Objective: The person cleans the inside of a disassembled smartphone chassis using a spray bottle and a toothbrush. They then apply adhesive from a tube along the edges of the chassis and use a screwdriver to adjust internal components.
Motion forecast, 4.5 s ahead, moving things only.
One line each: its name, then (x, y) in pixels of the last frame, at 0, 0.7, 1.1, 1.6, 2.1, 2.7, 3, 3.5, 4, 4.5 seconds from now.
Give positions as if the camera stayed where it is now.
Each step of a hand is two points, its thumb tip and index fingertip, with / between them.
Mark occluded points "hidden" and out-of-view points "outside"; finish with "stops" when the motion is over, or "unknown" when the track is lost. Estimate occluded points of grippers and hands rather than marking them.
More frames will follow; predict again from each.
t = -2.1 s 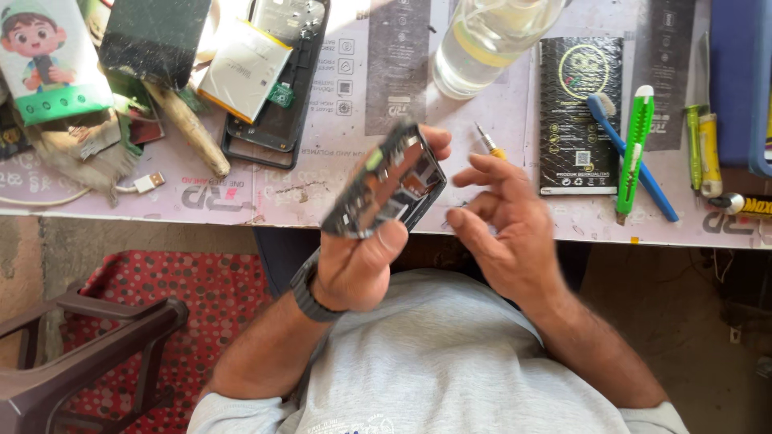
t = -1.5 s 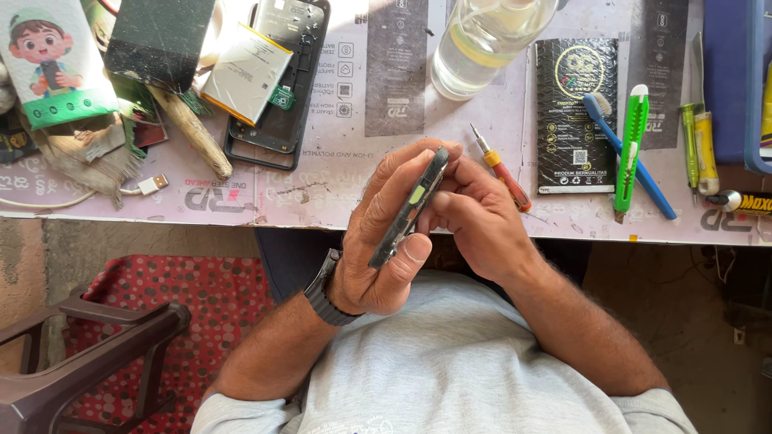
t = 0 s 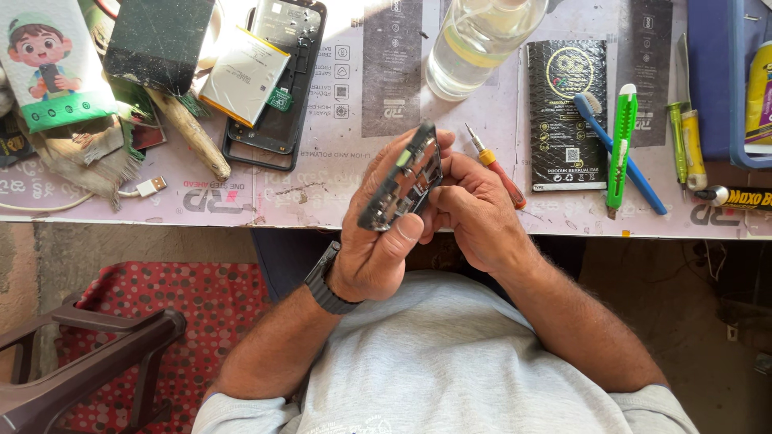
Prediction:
disassembled smartphone chassis: (404, 181) (419, 182) (415, 179) (409, 176) (377, 153) (372, 148) (378, 153) (388, 156) (385, 148) (384, 149)
left hand: (415, 218)/(420, 146) (426, 225)/(430, 151) (424, 219)/(427, 149) (420, 214)/(427, 142) (373, 175)/(396, 118) (362, 152)/(384, 96) (365, 153)/(390, 99) (378, 157)/(406, 109) stops
right hand: (437, 192)/(426, 183) (439, 187)/(422, 174) (448, 188)/(426, 174) (447, 183)/(427, 179) (456, 191)/(430, 188) (435, 218)/(438, 185) (437, 213)/(437, 184) (431, 223)/(428, 197) (435, 215)/(435, 188) (423, 227)/(425, 196)

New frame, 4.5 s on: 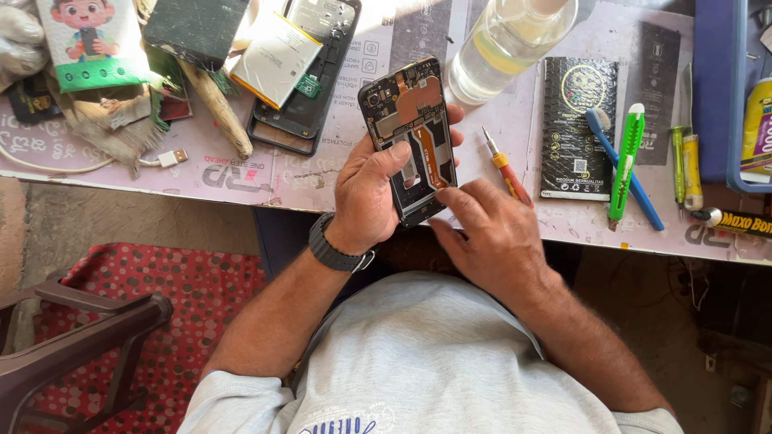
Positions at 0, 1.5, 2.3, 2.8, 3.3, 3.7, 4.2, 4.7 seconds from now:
disassembled smartphone chassis: (409, 143) (414, 149) (409, 156) (401, 161) (408, 171) (407, 175) (392, 161) (407, 221)
clear spray bottle: (507, 46) (507, 46) (507, 46) (509, 31) (546, 256) (536, 255) (504, 168) (520, 273)
blue toothbrush: (625, 170) (625, 170) (607, 160) (618, 167) (633, 178) stops
green utility knife: (626, 165) (639, 150) (660, 115) stops
left hand: (402, 145)/(432, 106) (382, 103)/(439, 104) (392, 111)/(439, 103) (378, 113)/(437, 112) (383, 130)/(442, 130) (379, 129)/(441, 130) (363, 120)/(429, 123) (404, 216)/(442, 127)
right hand: (433, 225)/(439, 193) (603, 174)/(624, 168) (607, 151)/(626, 140) (471, 41)/outside (631, 237)/(547, 147) (597, 253)/(539, 151) (481, 203)/(540, 112) (533, 274)/(539, 136)

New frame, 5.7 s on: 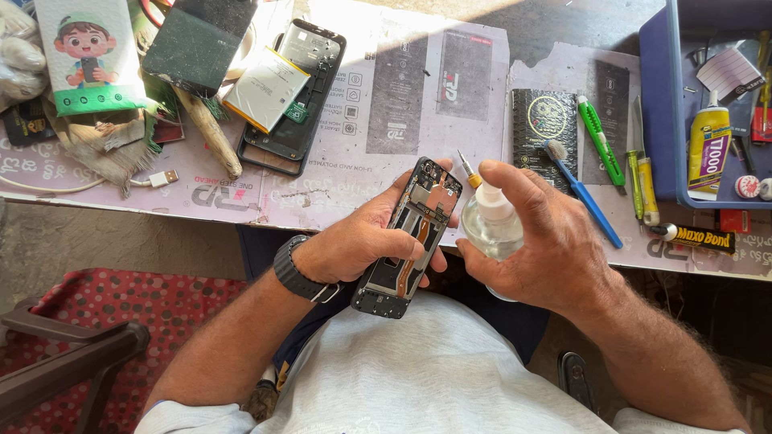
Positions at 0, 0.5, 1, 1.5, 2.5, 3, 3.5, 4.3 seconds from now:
disassembled smartphone chassis: (408, 237) (401, 244) (396, 242) (392, 237) (380, 231) (393, 223) (397, 231) (394, 237)
clear spray bottle: (495, 227) (510, 216) (513, 217) (511, 229) (546, 172) (516, 52) (502, 59) (502, 59)
blue toothbrush: (583, 194) (583, 194) (583, 194) (583, 194) (583, 194) (583, 194) (595, 193) (499, 193)
left hand: (416, 252)/(444, 163) (408, 257)/(436, 169) (405, 257)/(430, 167) (397, 249)/(423, 160) (382, 242)/(410, 151) (395, 230)/(421, 146) (396, 238)/(428, 154) (391, 246)/(436, 162)
right hand: (464, 240)/(490, 167) (476, 226)/(510, 155) (476, 231)/(517, 160) (477, 244)/(513, 176) (509, 158)/(594, 97) (500, 74)/(555, 5) (577, 187)/(588, 186) (491, 210)/(494, 191)

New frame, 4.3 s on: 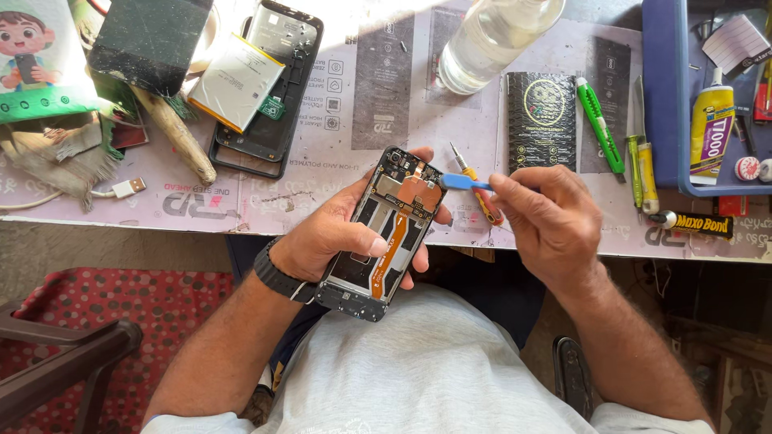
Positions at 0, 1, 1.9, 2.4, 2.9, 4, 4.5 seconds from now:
disassembled smartphone chassis: (382, 234) (387, 243) (387, 248) stops
blue toothbrush: (495, 187) (471, 191) (458, 199) (471, 188) (457, 184) (467, 190) (451, 195)
left hand: (378, 246)/(427, 151) (391, 256)/(435, 164) (392, 264)/(437, 173) (394, 266)/(440, 190) (395, 269)/(440, 186) (397, 264)/(439, 186) (395, 265)/(436, 172)
right hand: (486, 201)/(488, 181) (472, 198)/(471, 180) (465, 200)/(464, 183) (469, 194)/(469, 176) (464, 192)/(462, 174) (468, 194)/(468, 177) (454, 198)/(451, 180)

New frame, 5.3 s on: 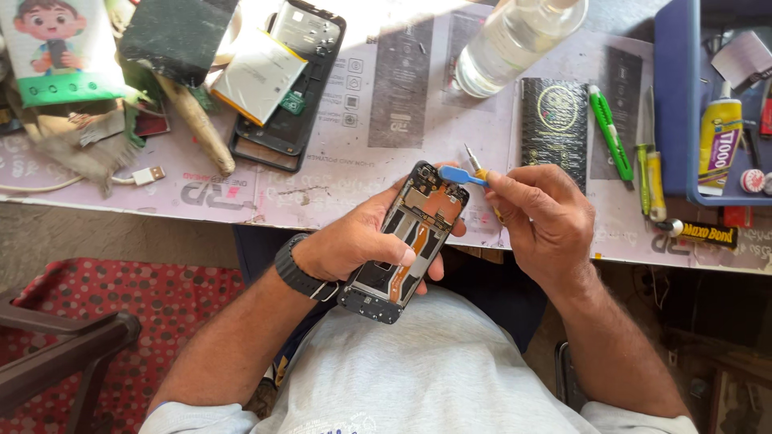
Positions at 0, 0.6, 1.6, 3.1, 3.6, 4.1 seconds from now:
blue toothbrush: (492, 184) (475, 190) (477, 197) (472, 187) (475, 184) (457, 212)
right hand: (490, 198)/(491, 181) (472, 201)/(469, 186) (479, 207)/(475, 192) (473, 196)/(472, 179) (475, 189)/(476, 170) (464, 209)/(459, 195)

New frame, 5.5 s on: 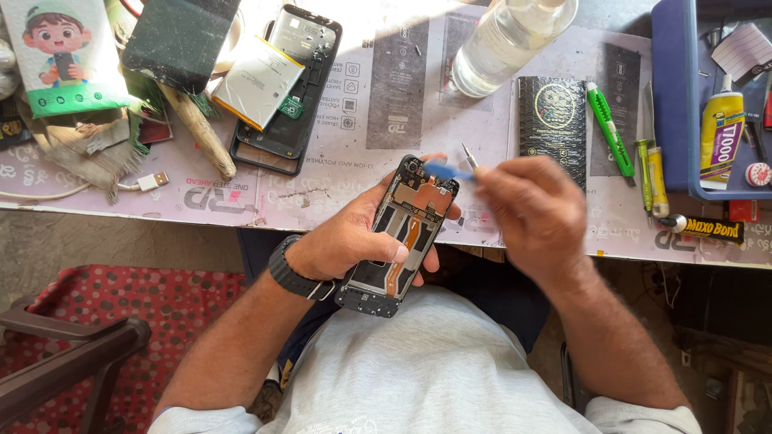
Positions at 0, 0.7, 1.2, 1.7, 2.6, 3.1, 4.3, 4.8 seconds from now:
disassembled smartphone chassis: (397, 236) (407, 204) (408, 180) (417, 171) (428, 166) (435, 167) (446, 167) (448, 168)
clear spray bottle: (511, 40) (511, 40) (511, 40) (511, 40) (511, 40) (664, 18) (654, 36) (654, 36)
blue toothbrush: (480, 178) (505, 168) (505, 154) (531, 218) (611, 103) (693, 47) (518, 169) (539, 162)
left hand: (404, 255)/(438, 163) (414, 223)/(452, 124) (423, 187)/(467, 115) (427, 172)/(471, 106) (447, 165)/(482, 123) (451, 166)/(484, 113) (453, 164)/(503, 118) (450, 172)/(509, 122)
right hand: (473, 191)/(472, 171) (498, 175)/(496, 155) (510, 163)/(505, 137) (514, 205)/(525, 165) (535, 106)/(594, 47) (615, 30)/(694, 2) (520, 178)/(515, 145) (536, 172)/(539, 142)

